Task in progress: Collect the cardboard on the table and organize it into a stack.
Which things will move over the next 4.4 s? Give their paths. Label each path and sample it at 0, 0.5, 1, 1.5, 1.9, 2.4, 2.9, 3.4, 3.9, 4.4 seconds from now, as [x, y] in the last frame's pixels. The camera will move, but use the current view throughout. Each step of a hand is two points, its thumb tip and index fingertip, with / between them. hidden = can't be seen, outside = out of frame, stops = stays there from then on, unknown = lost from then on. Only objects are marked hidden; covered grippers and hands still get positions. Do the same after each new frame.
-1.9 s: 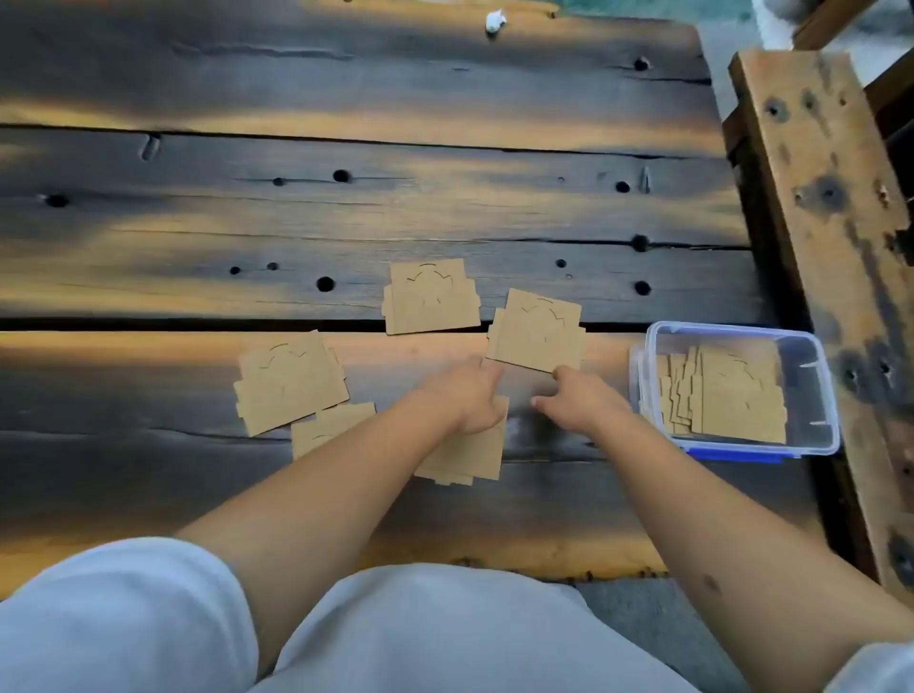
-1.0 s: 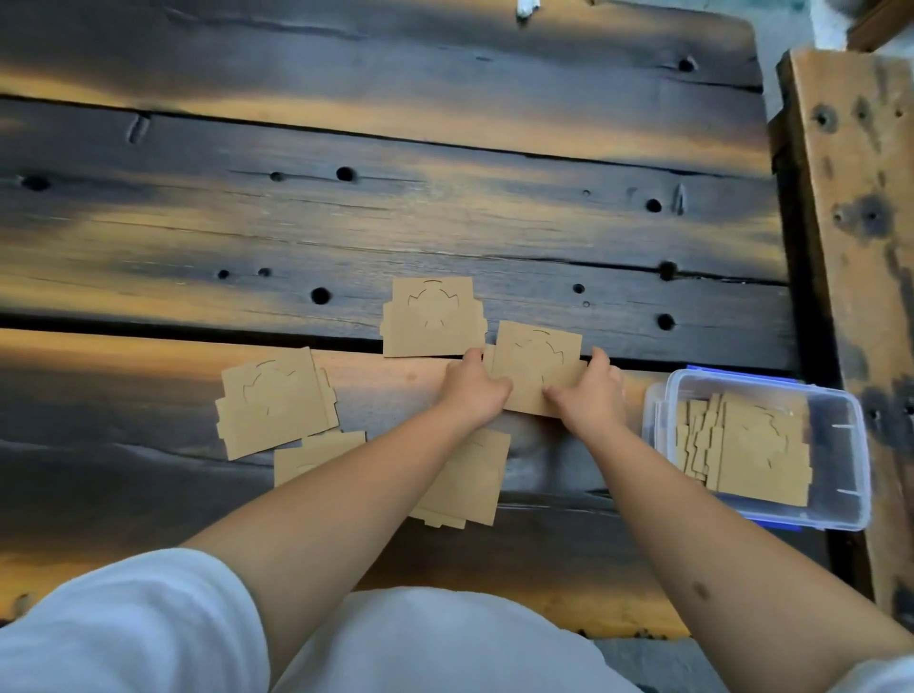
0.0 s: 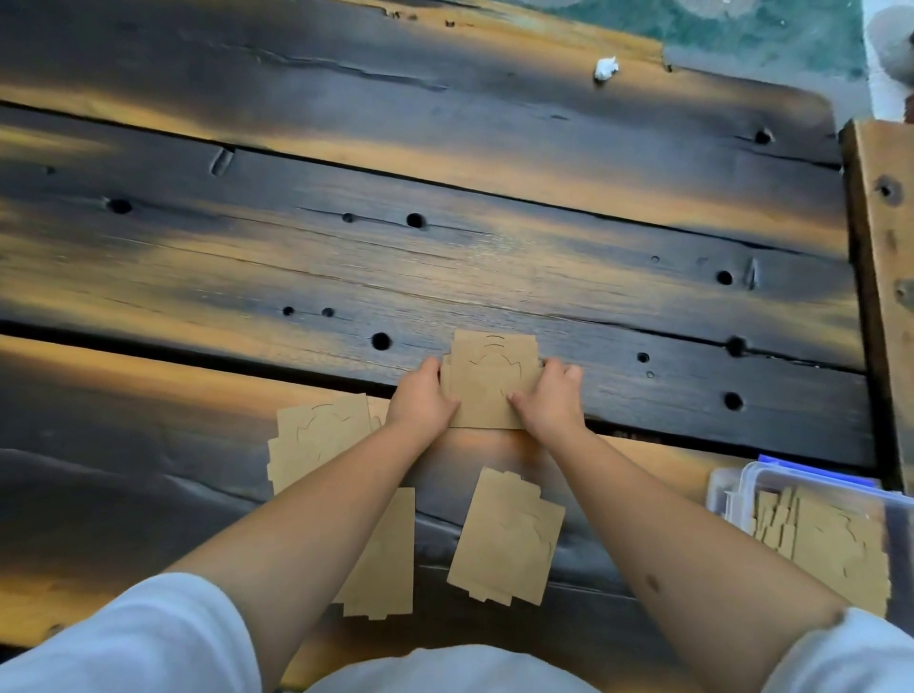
brown cardboard piece stack: [491, 380] [496, 385] [486, 401] [363, 451] [335, 455] [344, 437] [357, 433] [377, 549] [371, 553] [404, 567]
left hand: [455, 397]/[443, 378] [472, 416]/[442, 365] [457, 406]/[437, 404] [329, 466]/[319, 464] [303, 473]/[290, 462] [315, 449]/[301, 429] [323, 436]/[310, 432] [339, 552]/[313, 570] [339, 570]/[322, 549] [371, 569]/[356, 559]
right hand: [507, 391]/[541, 368] [502, 402]/[542, 376] [493, 415]/[527, 381] [380, 462]/[406, 419] [349, 464]/[376, 421] [358, 447]/[387, 405] [372, 442]/[396, 418] [396, 557]/[431, 525] [384, 563]/[426, 532] [418, 579]/[443, 555]

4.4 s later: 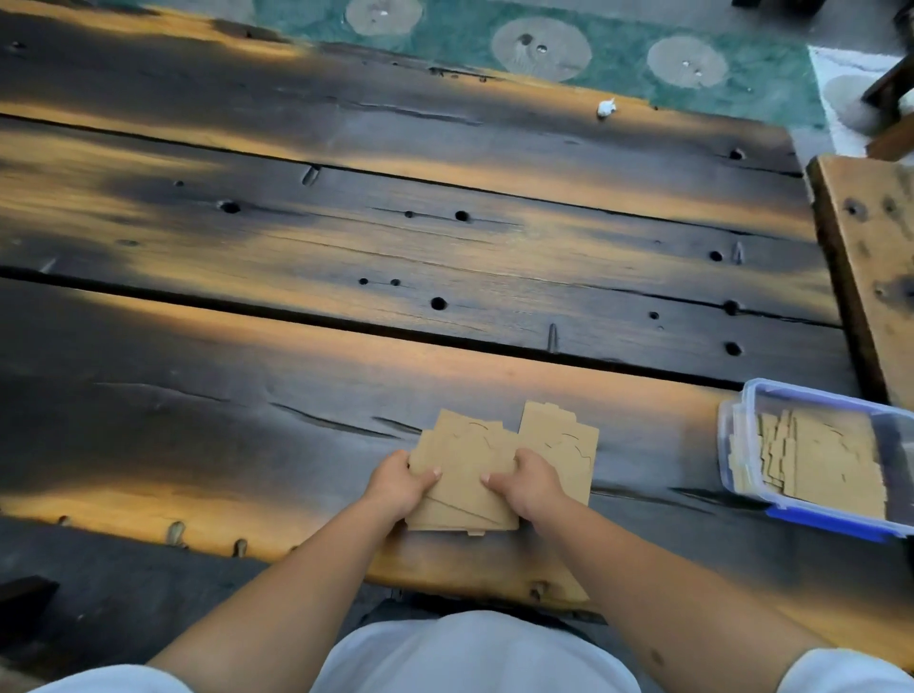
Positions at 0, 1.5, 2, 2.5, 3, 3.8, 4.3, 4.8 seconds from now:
brown cardboard piece stack: [466, 470] [558, 393] [558, 390] [556, 395] [543, 434] [549, 438] [541, 438] [535, 438]
flat brown cardboard piece: [558, 449] hidden hidden hidden hidden [560, 413] hidden hidden
left hand: [440, 469]/[423, 469] [525, 402]/[526, 379] [534, 409]/[529, 376] [526, 407]/[525, 385] [513, 446]/[514, 421] [507, 447]/[508, 443] [509, 447]/[501, 412] [513, 450]/[516, 435]
right hand: [480, 474]/[497, 463] [578, 413]/[584, 396] [571, 416]/[583, 385] [573, 420]/[574, 396] [564, 449]/[564, 437] [602, 421]/[595, 418] [565, 415]/[554, 398] [556, 415]/[549, 414]

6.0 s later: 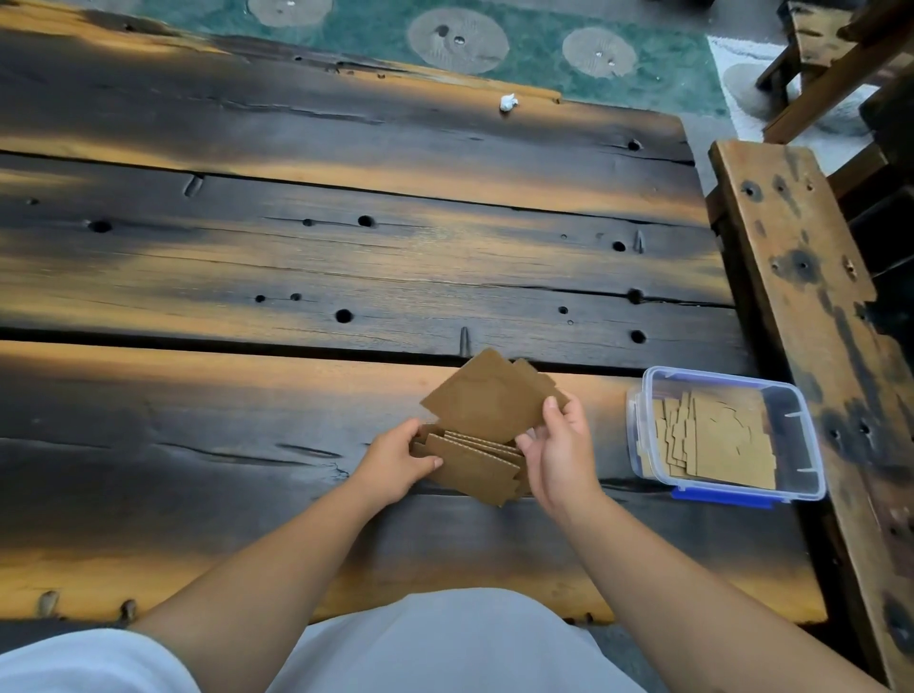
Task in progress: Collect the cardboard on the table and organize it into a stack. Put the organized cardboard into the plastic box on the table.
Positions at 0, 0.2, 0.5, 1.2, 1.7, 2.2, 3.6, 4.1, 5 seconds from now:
brown cardboard piece stack: [473, 462] [475, 465] [471, 465] [464, 465] [461, 463] [459, 461] [453, 458] [435, 459] [416, 480]
flat brown cardboard piece: [493, 396] [520, 378] [554, 345] [494, 425] hidden hidden hidden hidden hidden
left hand: [438, 461]/[439, 441] [438, 460]/[441, 448] [430, 460]/[437, 450] [425, 461]/[419, 452] [426, 465]/[419, 428] [424, 463]/[429, 446] [421, 471]/[412, 448] [396, 473]/[393, 458] [383, 484]/[375, 466]
right hand: [546, 399]/[534, 387] [569, 394]/[561, 375] [598, 373]/[607, 362] [523, 478]/[506, 459] [516, 481]/[492, 462] [481, 487]/[500, 435] [478, 470]/[492, 452] [465, 466]/[472, 453] [444, 495]/[455, 477]

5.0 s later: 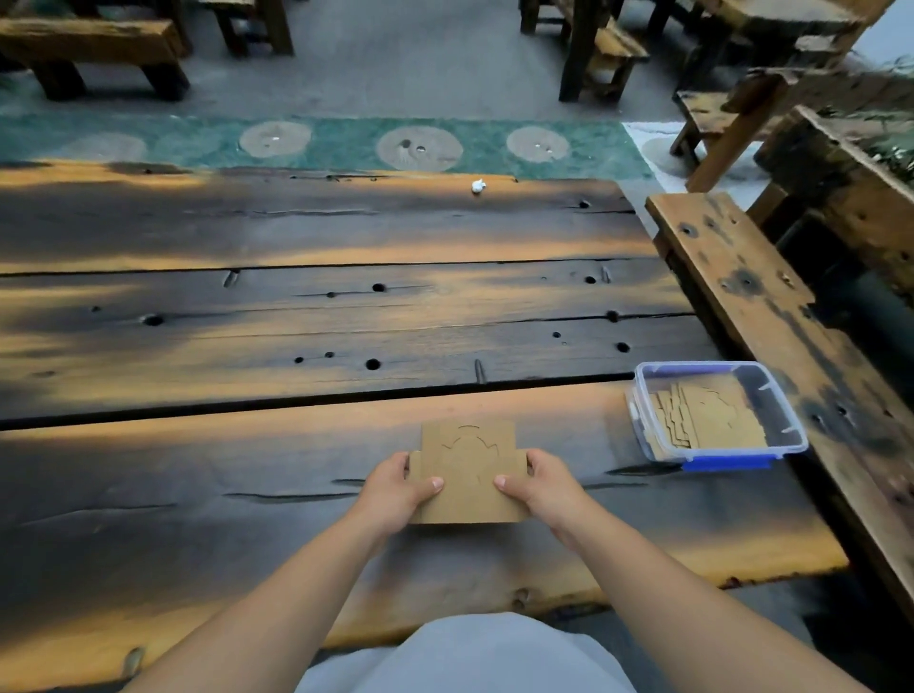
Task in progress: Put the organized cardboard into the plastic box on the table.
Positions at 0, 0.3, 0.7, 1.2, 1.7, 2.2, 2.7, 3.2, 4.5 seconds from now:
brown cardboard piece stack: [468, 472] [493, 479] [586, 470] [712, 442] [730, 407] [710, 421] [705, 421] [730, 418] [730, 418]
left hand: [442, 477]/[433, 463] [466, 484]/[459, 471] [560, 474]/[550, 461] [693, 444]/[670, 434] [708, 406]/[691, 386] [683, 418]/[672, 406] [682, 420]/[664, 407] [710, 411]/[686, 373] [662, 432]/[605, 360]
right hand: [495, 480]/[500, 467] [519, 490]/[527, 475] [616, 478]/[620, 463] [738, 451]/[736, 444] [749, 412]/[756, 399] [733, 426]/[736, 415] [730, 424]/[737, 401] [738, 421]/[743, 398] [659, 436]/[663, 363]

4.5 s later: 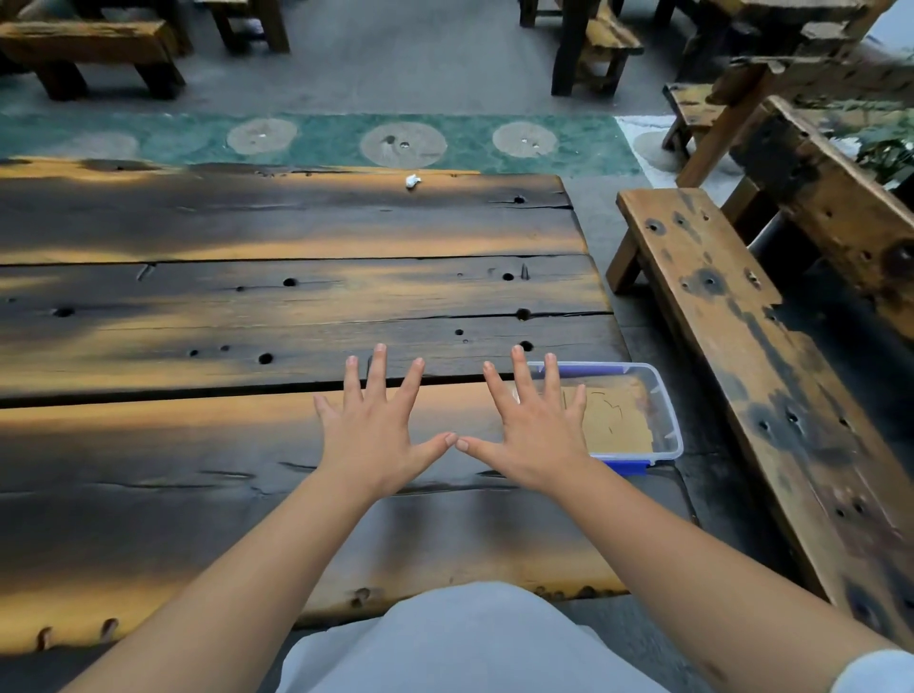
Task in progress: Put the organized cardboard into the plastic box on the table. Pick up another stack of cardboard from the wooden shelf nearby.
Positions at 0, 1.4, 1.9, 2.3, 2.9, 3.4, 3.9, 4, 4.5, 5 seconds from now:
left hand: [455, 431]/[416, 357] [606, 522]/[600, 434] outside outside outside unknown
right hand: [455, 436]/[488, 360] [624, 534]/[687, 486] outside outside outside unknown

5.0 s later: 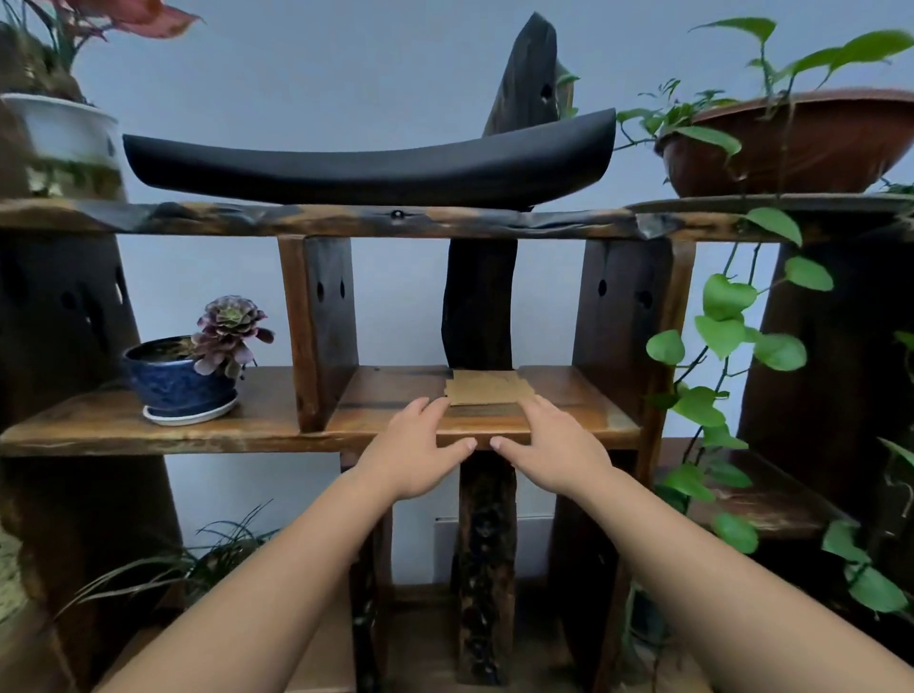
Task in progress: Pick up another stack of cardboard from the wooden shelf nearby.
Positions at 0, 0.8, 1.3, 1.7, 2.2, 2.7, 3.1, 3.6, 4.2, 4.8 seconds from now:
thick stack of cardboard cutouts: [488, 390] [488, 391] [483, 387] [476, 354] [467, 366] [473, 370] [476, 371] [479, 374] [488, 411] [459, 599]
left hand: [472, 438]/[448, 393] [484, 403]/[463, 375] [485, 393]/[458, 367] [460, 361]/[435, 337] [453, 378]/[432, 332] [462, 372]/[440, 349] [454, 374]/[424, 339] [457, 383]/[443, 370] [468, 417]/[456, 399] [432, 618]/[429, 588]
right hand: [490, 434]/[514, 399] [498, 380]/[519, 378] [496, 367]/[515, 372] [497, 344]/[505, 342] [480, 379]/[495, 332] [481, 379]/[500, 355] [488, 384]/[507, 356] [492, 385]/[510, 356] [508, 420]/[521, 395] [483, 618]/[492, 578]

